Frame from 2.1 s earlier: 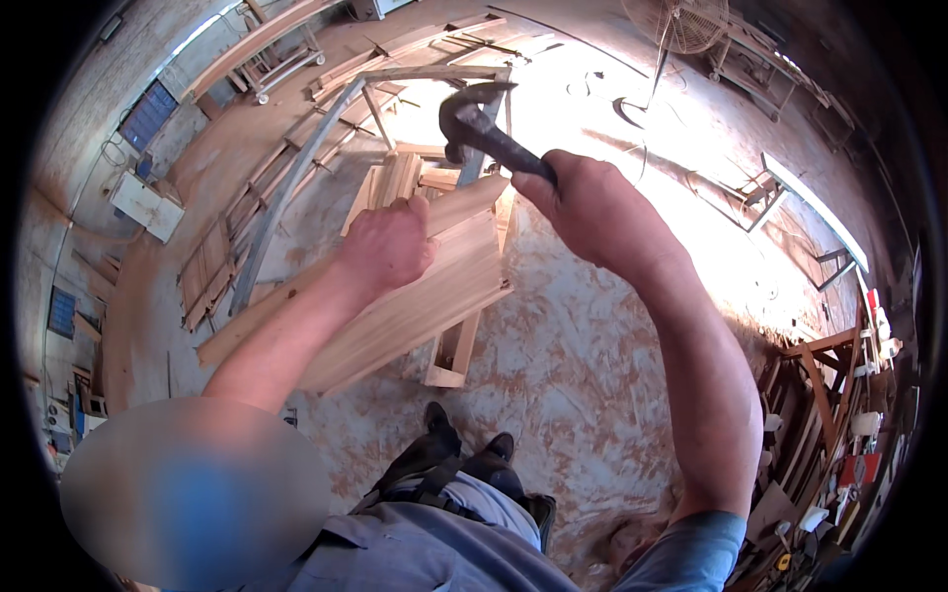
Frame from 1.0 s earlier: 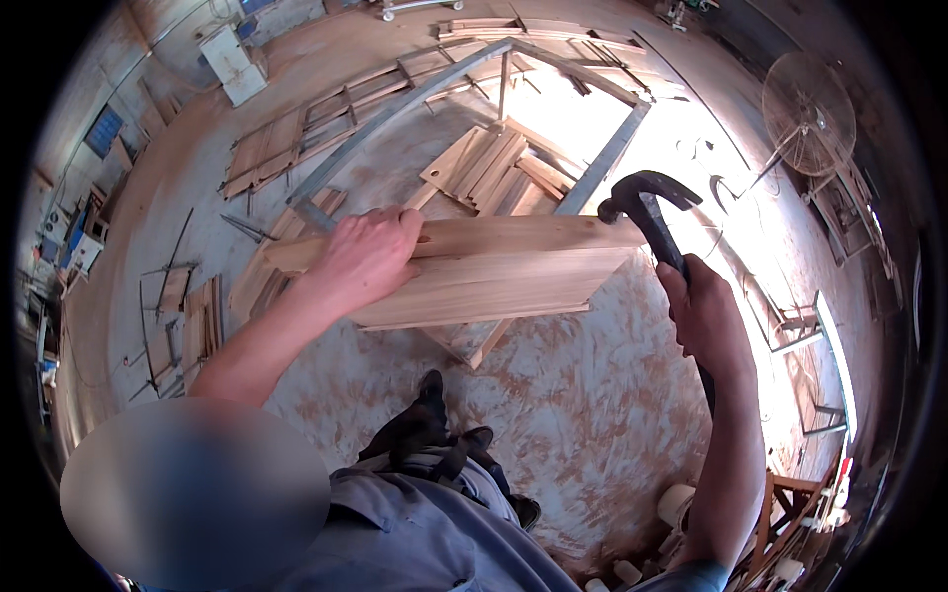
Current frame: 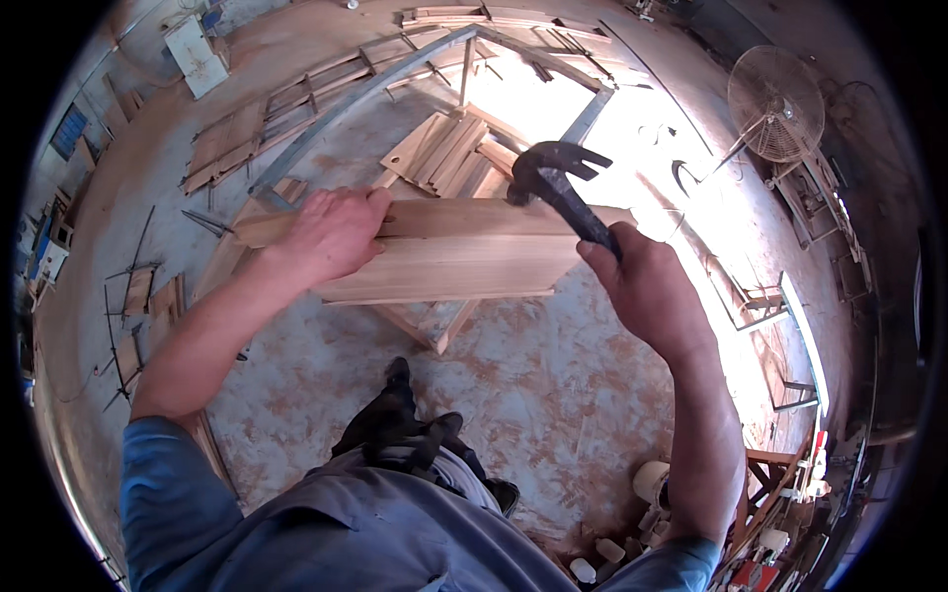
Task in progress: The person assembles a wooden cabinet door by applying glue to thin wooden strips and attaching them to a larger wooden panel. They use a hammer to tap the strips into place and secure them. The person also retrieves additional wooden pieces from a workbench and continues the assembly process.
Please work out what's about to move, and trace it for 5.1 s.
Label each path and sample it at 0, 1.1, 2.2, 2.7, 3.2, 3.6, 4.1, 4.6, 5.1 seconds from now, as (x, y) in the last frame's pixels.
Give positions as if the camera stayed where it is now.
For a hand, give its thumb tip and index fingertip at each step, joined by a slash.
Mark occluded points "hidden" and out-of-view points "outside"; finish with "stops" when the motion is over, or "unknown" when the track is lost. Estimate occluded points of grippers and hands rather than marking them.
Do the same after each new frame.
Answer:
black claw hammer: (587, 225) (593, 175) (515, 209) (530, 172) (510, 208) (515, 197) (520, 338) (527, 441) (535, 425)
wooden door panel with edge strips: (440, 252) (425, 249) (425, 248) (419, 247) (417, 251) (403, 252) (452, 242) (447, 214) (424, 266)
left hand: (373, 243)/(372, 211) (377, 232)/(378, 204) (382, 225)/(385, 198) (379, 223)/(382, 202) (382, 218)/(390, 202) (383, 218)/(391, 203) (399, 213)/(391, 187) (409, 143)/(389, 134) (402, 186)/(387, 199)
right hand: (592, 243)/(615, 262) (571, 206)/(587, 233) (520, 228)/(553, 242) (517, 207)/(549, 230) (504, 225)/(541, 237) (509, 213)/(538, 227) (512, 359)/(525, 362) (519, 443)/(519, 459) (531, 423)/(525, 441)

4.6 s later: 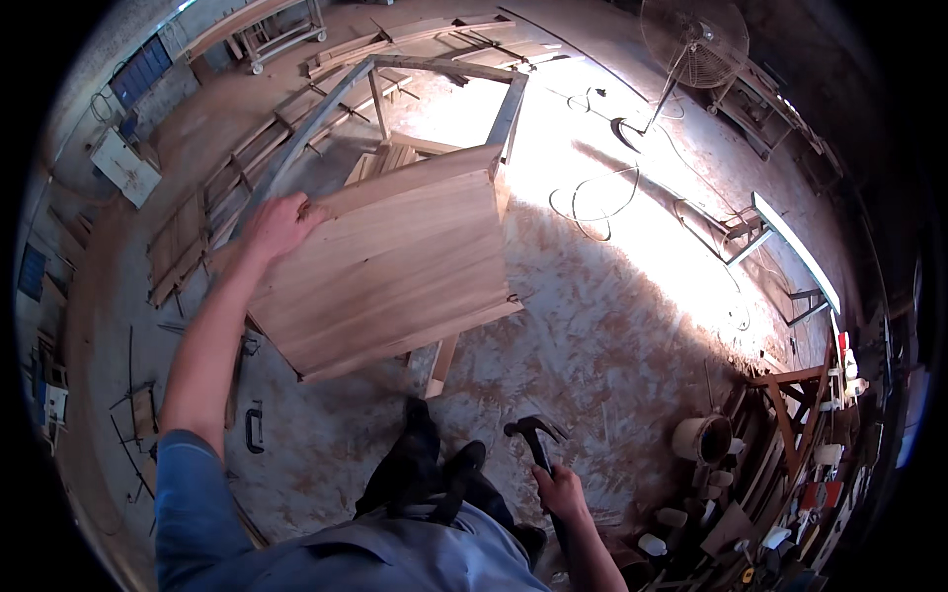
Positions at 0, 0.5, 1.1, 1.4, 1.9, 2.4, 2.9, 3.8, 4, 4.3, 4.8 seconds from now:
black claw hammer: (544, 463) (545, 448) (554, 300) (531, 311) (527, 308) (542, 295) (530, 301) (529, 306) (525, 307) (543, 292) (401, 305)
wooden door panel with edge strips: (385, 271) (391, 330) (403, 368) (402, 367) (406, 374) (408, 375) (410, 376) (411, 379) (410, 382) (410, 364) (347, 359)
left hand: (321, 213)/(302, 209) (339, 250)/(332, 266) (355, 289)/(343, 307) (373, 280)/(364, 294) (385, 287)/(370, 299) (383, 291)/(370, 302) (385, 291)/(373, 302) (389, 291)/(373, 304) (385, 296)/(373, 306) (402, 282)/(387, 291) (403, 300)/(412, 312)
right hand: (536, 468)/(541, 482) (540, 448)/(540, 467) (557, 302)/(553, 315) (534, 304)/(531, 318) (528, 303)/(526, 320) (532, 300)/(533, 318) (527, 299)/(529, 318) (529, 300)/(532, 317) (523, 306)/(529, 320) (542, 299)/(544, 308) (395, 321)/(396, 305)

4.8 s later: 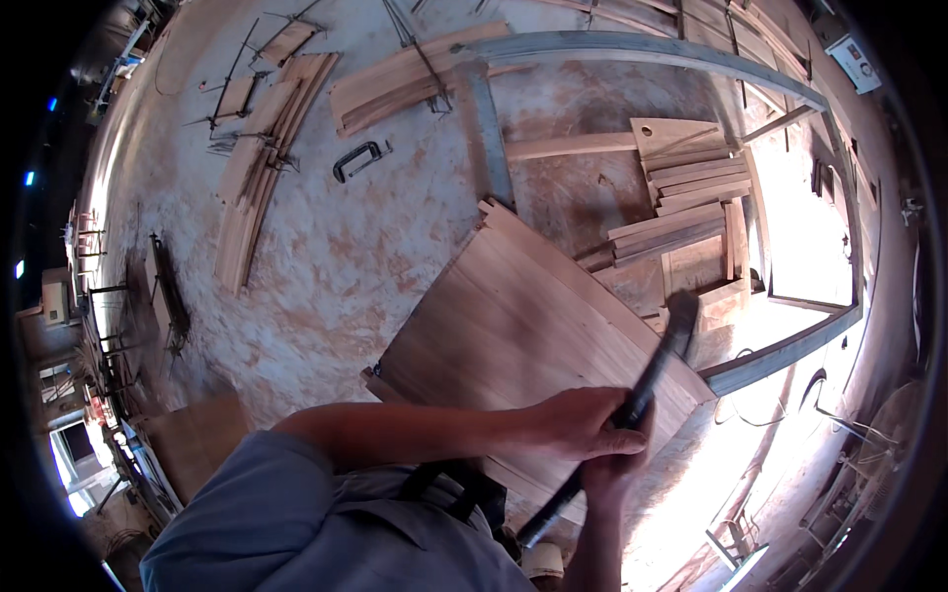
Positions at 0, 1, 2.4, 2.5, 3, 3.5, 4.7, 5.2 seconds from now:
black claw hammer: (630, 411) (391, 252) (352, 275) (342, 296) (312, 371) (314, 385) (563, 551) (577, 554)
wooden door panel with edge strips: (526, 355) (541, 379) (552, 371) (555, 369) (572, 344) (577, 342) (542, 345) (542, 345)
left hand: (638, 425)/(622, 414) (396, 233)/(400, 262) (355, 271)/(357, 295) (346, 293)/(347, 317) (316, 366)/(322, 389) (314, 381)/(321, 402) (494, 487)/(529, 476) (558, 330)/(586, 294)
right hand: (608, 420)/(626, 398) (680, 430)/(663, 435) (668, 435)/(679, 435) (659, 448)/(685, 432) (677, 439)/(668, 432) (676, 438)/(666, 432) (559, 542)/(558, 535) (573, 546)/(575, 543)

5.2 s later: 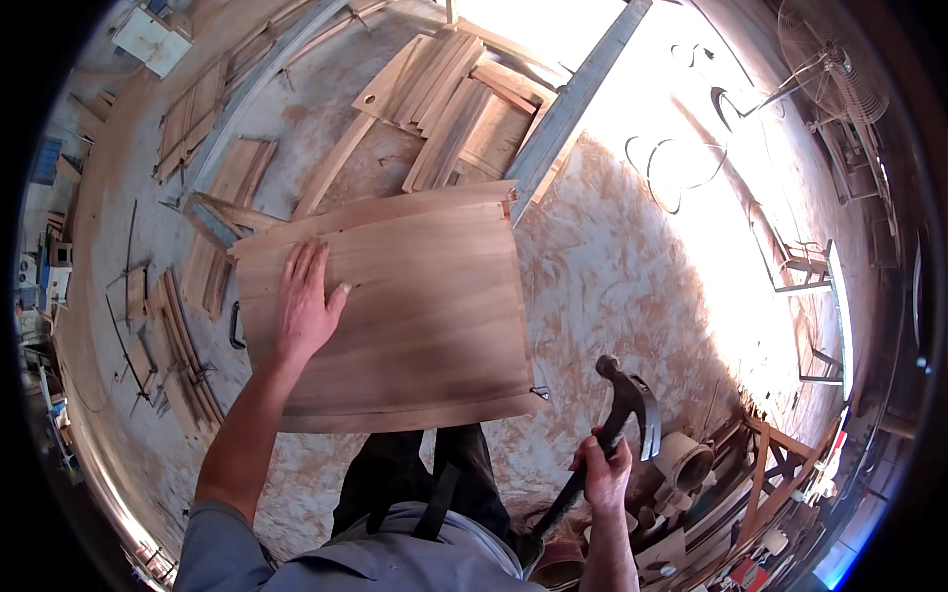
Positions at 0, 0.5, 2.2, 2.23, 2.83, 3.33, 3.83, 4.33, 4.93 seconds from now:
black claw hammer: (604, 441) (584, 363) (230, 331) (230, 331) (228, 335) (220, 337) (508, 407) (642, 477) (455, 494)
wooden door panel with edge strips: (388, 311) (388, 311) (362, 324) (362, 324) (359, 324) (368, 318) (371, 311) (400, 314) (407, 321)
left hand: (340, 288)/(323, 247) (400, 353)/(392, 301) (229, 344)/(244, 358) (231, 344)/(245, 359) (229, 346)/(244, 361) (229, 370)/(237, 373) (394, 436)/(397, 393) (373, 375)/(353, 323) (364, 224)/(345, 190)
right hand: (589, 438)/(592, 432) (577, 361)/(565, 348) (341, 254)/(357, 210) (341, 254)/(358, 210) (346, 253)/(356, 210) (330, 259)/(343, 211) (495, 395)/(487, 401) (625, 474)/(627, 470) (449, 513)/(460, 500)

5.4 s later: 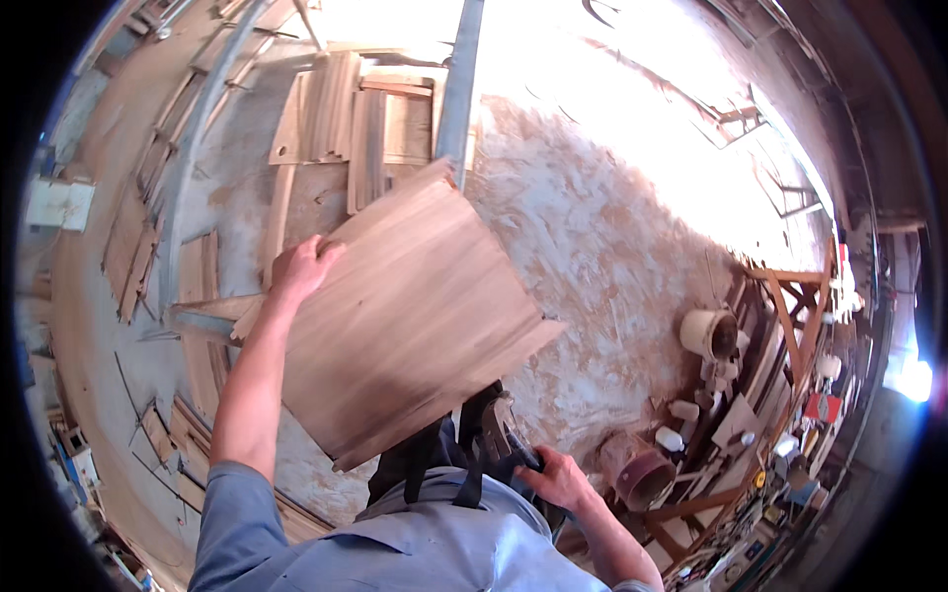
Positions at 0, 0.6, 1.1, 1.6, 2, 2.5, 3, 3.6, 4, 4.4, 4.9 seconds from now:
black claw hammer: (518, 451) (573, 493) (588, 522) (649, 549) (700, 564) (686, 555) (692, 558) hidden hidden hidden hidden
wooden door panel with edge strips: (397, 318) (448, 332) (448, 332) (448, 332) (448, 332) (448, 332) (448, 332) hidden hidden hidden hidden
left hand: (340, 247)/(320, 245) (348, 317)/(331, 286) (498, 403)/(502, 397) (551, 335)/(549, 325) (709, 374)/(706, 356) (648, 429)/(639, 410) (671, 376)/(661, 360) (681, 298)/(669, 287) (631, 220)/(626, 220) (667, 154)/(663, 154) (766, 108)/(761, 106)
right hand: (521, 468)/(528, 458) (561, 496)/(568, 500) (575, 515)/(569, 527) (649, 538)/(639, 542) (691, 556)/(685, 556) (679, 550)/(672, 548) (672, 556)/(667, 554) (721, 414)/(715, 417) (766, 319)/(761, 326) (798, 242)/(793, 247) (815, 196)/(809, 199)

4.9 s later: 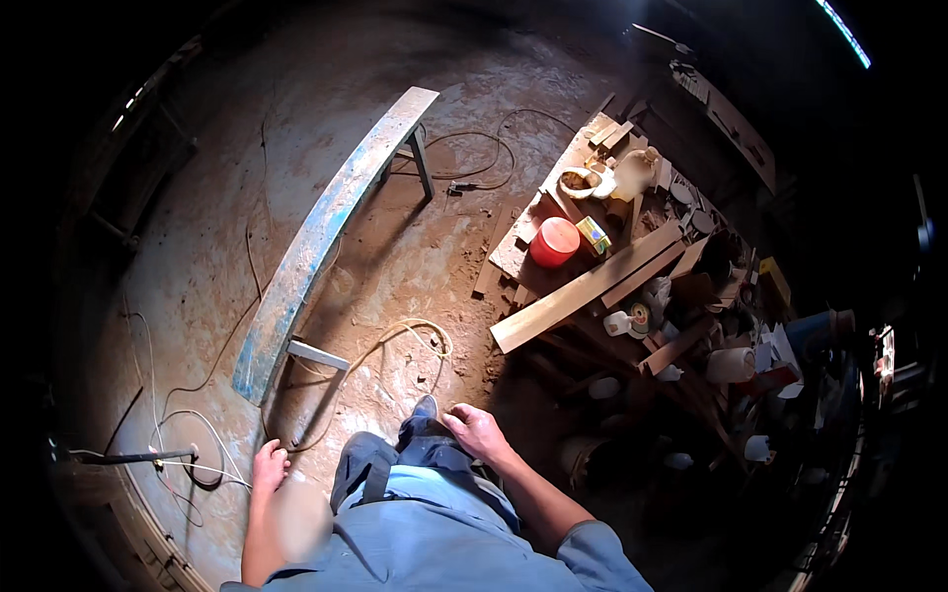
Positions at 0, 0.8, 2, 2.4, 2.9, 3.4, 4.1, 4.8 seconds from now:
left hand: (281, 449)/(277, 438) (320, 212)/(323, 212) (429, 92)/(428, 95) (467, 87)/(466, 92) (570, 62)/(572, 65) (663, 81)/(660, 87) (672, 98)/(668, 103) (671, 93)/(674, 97)
right hand: (445, 415)/(448, 414) (439, 238)/(440, 245) (552, 91)/(553, 99) (587, 104)/(587, 110) (622, 108)/(621, 113) (665, 132)/(662, 134) (688, 154)/(685, 155) (687, 148)/(685, 149)

